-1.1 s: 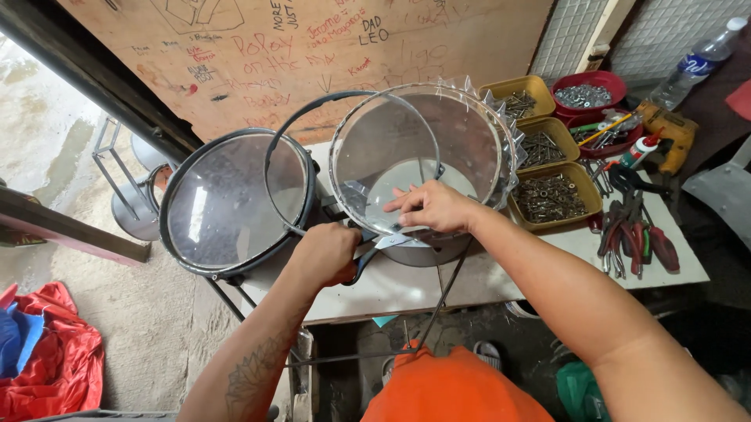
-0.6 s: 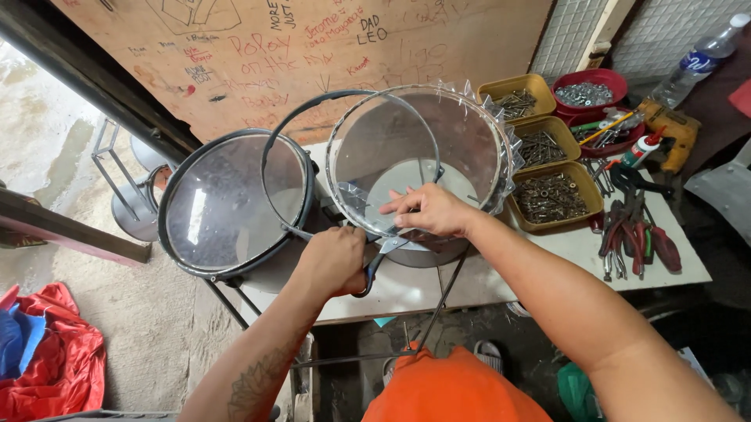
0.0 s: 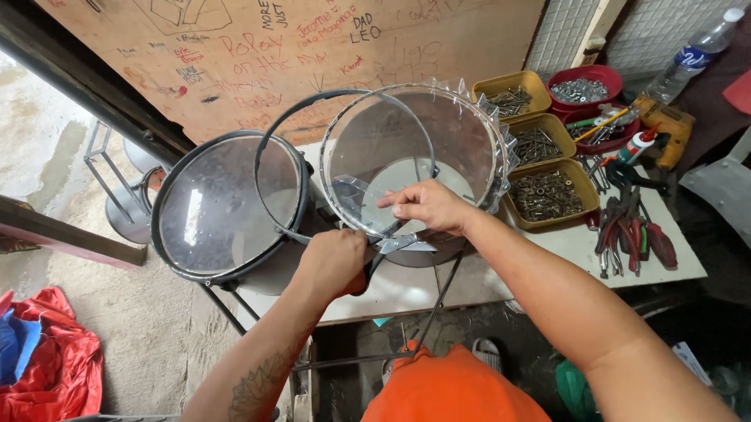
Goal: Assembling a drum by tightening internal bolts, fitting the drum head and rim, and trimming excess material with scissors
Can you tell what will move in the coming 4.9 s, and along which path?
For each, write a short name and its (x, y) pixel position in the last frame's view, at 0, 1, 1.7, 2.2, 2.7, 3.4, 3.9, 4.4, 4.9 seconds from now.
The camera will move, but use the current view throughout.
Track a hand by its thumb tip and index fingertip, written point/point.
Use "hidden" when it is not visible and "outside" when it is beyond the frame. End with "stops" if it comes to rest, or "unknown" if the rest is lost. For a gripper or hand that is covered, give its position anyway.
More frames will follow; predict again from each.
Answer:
black-handled scissors: (378, 254) (365, 251) (358, 252) (362, 252) (376, 255) (381, 254) (352, 251) (350, 252) (361, 254)
clear plastic offcut strip: (351, 191) (370, 183) (350, 190) (352, 184) (355, 181) (365, 165) (359, 174) (353, 184) (347, 193)
left hand: (355, 258)/(356, 255) (331, 271)/(334, 266) (326, 262)/(332, 257) (330, 267)/(335, 263) (352, 260)/(349, 262) (353, 276)/(353, 268) (323, 267)/(319, 261) (319, 264)/(320, 263) (330, 269)/(334, 264)
right hand: (394, 213)/(394, 218) (393, 199)/(394, 204) (391, 230)/(390, 229) (396, 224)/(394, 224) (394, 222)/(393, 222) (398, 201)/(397, 201) (386, 246)/(387, 229) (381, 253)/(377, 244) (386, 228)/(384, 228)

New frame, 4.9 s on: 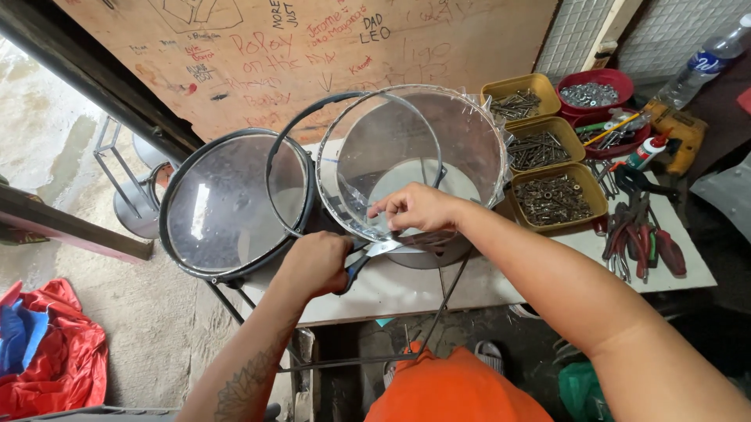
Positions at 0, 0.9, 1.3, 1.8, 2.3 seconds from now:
black-handled scissors: (366, 254) (384, 260) (385, 256) (390, 259) (392, 259)
clear plastic offcut strip: (353, 193) (356, 181) (361, 178) (482, 187) hidden
left hand: (335, 269)/(339, 264) (358, 283)/(356, 271) (356, 278)/(356, 270) (357, 287)/(356, 274) (350, 286)/(355, 276)
right hand: (392, 229)/(390, 229) (389, 212)/(388, 215) (384, 203)/(384, 205) (506, 232)/(505, 223) (599, 376)/(603, 359)

